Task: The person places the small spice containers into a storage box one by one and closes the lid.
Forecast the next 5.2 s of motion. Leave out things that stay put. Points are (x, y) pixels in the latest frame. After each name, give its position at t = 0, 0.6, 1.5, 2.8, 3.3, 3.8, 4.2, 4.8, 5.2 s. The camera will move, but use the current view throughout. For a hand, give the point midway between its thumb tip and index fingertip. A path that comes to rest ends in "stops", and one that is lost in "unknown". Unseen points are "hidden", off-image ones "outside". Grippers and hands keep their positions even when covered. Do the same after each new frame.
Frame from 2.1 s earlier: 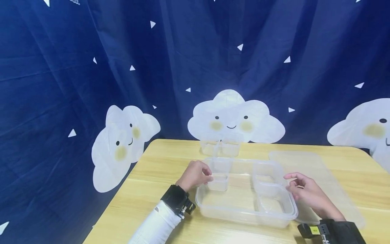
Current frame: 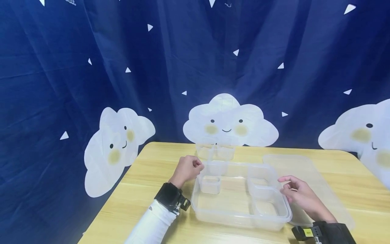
small clear plastic container: (218, 167) (218, 167) (218, 167) (218, 167) (219, 167) (219, 165) (219, 161) (219, 156) (219, 152)
left hand: (201, 168) (201, 158) (203, 151) (208, 159) (207, 160) (208, 158) (208, 156) (208, 153) (207, 150)

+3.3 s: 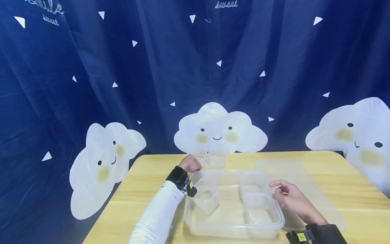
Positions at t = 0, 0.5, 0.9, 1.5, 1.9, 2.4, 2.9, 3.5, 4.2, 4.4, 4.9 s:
small clear plastic container: (210, 176) (210, 174) (211, 170) (210, 165) (209, 161) (207, 159) (207, 159) (208, 162) (210, 166) (209, 170) (206, 178)
left hand: (199, 170) (200, 168) (200, 165) (200, 163) (199, 159) (196, 158) (196, 157) (197, 159) (196, 164) (195, 167) (192, 174)

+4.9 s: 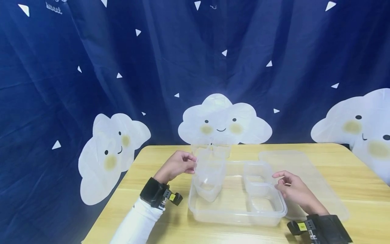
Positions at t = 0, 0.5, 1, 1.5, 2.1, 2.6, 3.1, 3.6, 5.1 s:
small clear plastic container: (210, 168) (207, 179) (206, 187) (206, 189) (205, 193) (207, 192) (208, 194) (206, 197) (205, 201)
left hand: (196, 164) (193, 175) (191, 180) (192, 181) (191, 184) (193, 184) (192, 189) (190, 193) (196, 188)

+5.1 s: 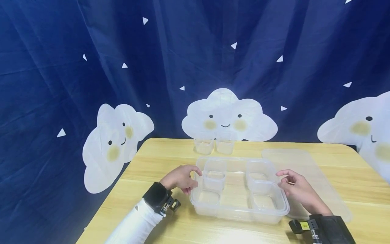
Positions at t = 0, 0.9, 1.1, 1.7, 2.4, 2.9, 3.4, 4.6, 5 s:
left hand: (198, 182) (200, 179) (200, 178) (200, 171) (198, 158) (197, 148) (196, 142) (197, 141) (199, 145)

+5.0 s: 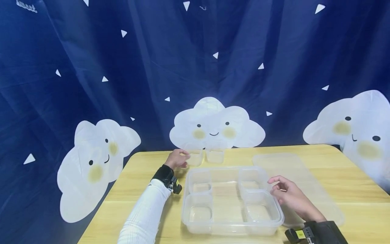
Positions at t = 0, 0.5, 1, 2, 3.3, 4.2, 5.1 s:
small clear plastic container: (194, 157) (191, 158) (191, 158) (189, 159) (188, 152) (194, 151) (204, 152)
left hand: (189, 156) (184, 157) (178, 156) (177, 153) (174, 148) (180, 147) (191, 149)

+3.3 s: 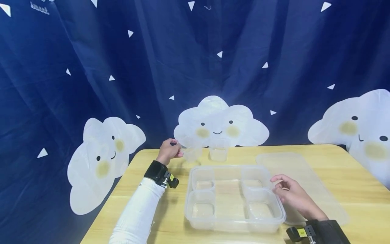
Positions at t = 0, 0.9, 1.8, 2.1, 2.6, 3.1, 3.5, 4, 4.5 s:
small clear plastic container: (192, 150) (197, 148) (207, 150) (211, 151) (218, 158) (221, 163) (223, 165) (226, 168) (227, 174)
left hand: (178, 145) (184, 144) (194, 147) (197, 147) (205, 151) (209, 155) (212, 157) (215, 160) (216, 164)

